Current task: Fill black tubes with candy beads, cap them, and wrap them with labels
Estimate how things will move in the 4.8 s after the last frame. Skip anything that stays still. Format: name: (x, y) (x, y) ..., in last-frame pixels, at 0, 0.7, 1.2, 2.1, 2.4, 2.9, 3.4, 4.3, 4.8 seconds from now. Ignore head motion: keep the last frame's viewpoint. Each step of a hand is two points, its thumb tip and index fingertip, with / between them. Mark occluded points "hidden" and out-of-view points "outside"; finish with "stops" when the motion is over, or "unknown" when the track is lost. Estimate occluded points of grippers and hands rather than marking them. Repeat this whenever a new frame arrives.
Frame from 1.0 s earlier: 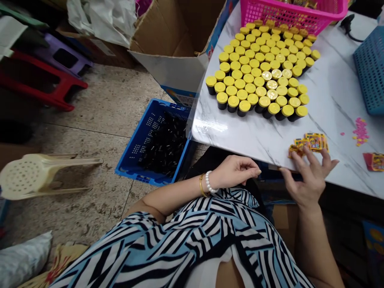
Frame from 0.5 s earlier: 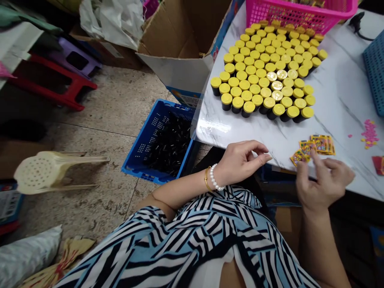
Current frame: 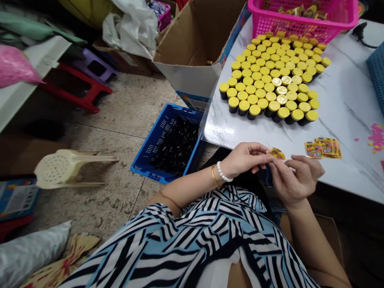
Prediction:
yellow printed label sleeve: (277, 154) (240, 145) (253, 170) (242, 188) (238, 186) (233, 192) (237, 164) (243, 158) (245, 166)
black tube with yellow cap: (309, 118) (309, 118) (309, 118) (309, 118) (309, 118) (313, 122) (289, 144) (277, 162) (261, 163)
left hand: (277, 157)/(272, 158) (242, 144)/(240, 143) (243, 172)/(242, 159) (236, 197)/(233, 193) (238, 205)/(236, 191) (231, 204)/(232, 186) (235, 167)/(237, 164) (239, 161)/(240, 161) (243, 167)/(243, 166)
right hand: (275, 167)/(280, 159) (265, 148)/(265, 148) (251, 173)/(252, 171) (243, 193)/(243, 186) (235, 192)/(235, 183) (308, 116)/(320, 124) (290, 156)/(289, 141) (285, 177)/(277, 164) (258, 179)/(264, 165)

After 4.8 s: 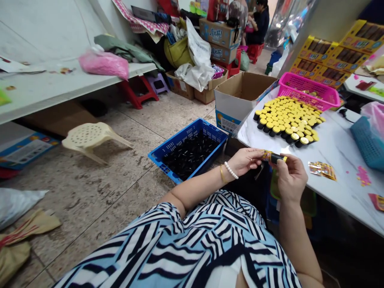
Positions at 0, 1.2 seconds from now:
right hand: (278, 161)/(282, 156) (275, 169)/(281, 161)

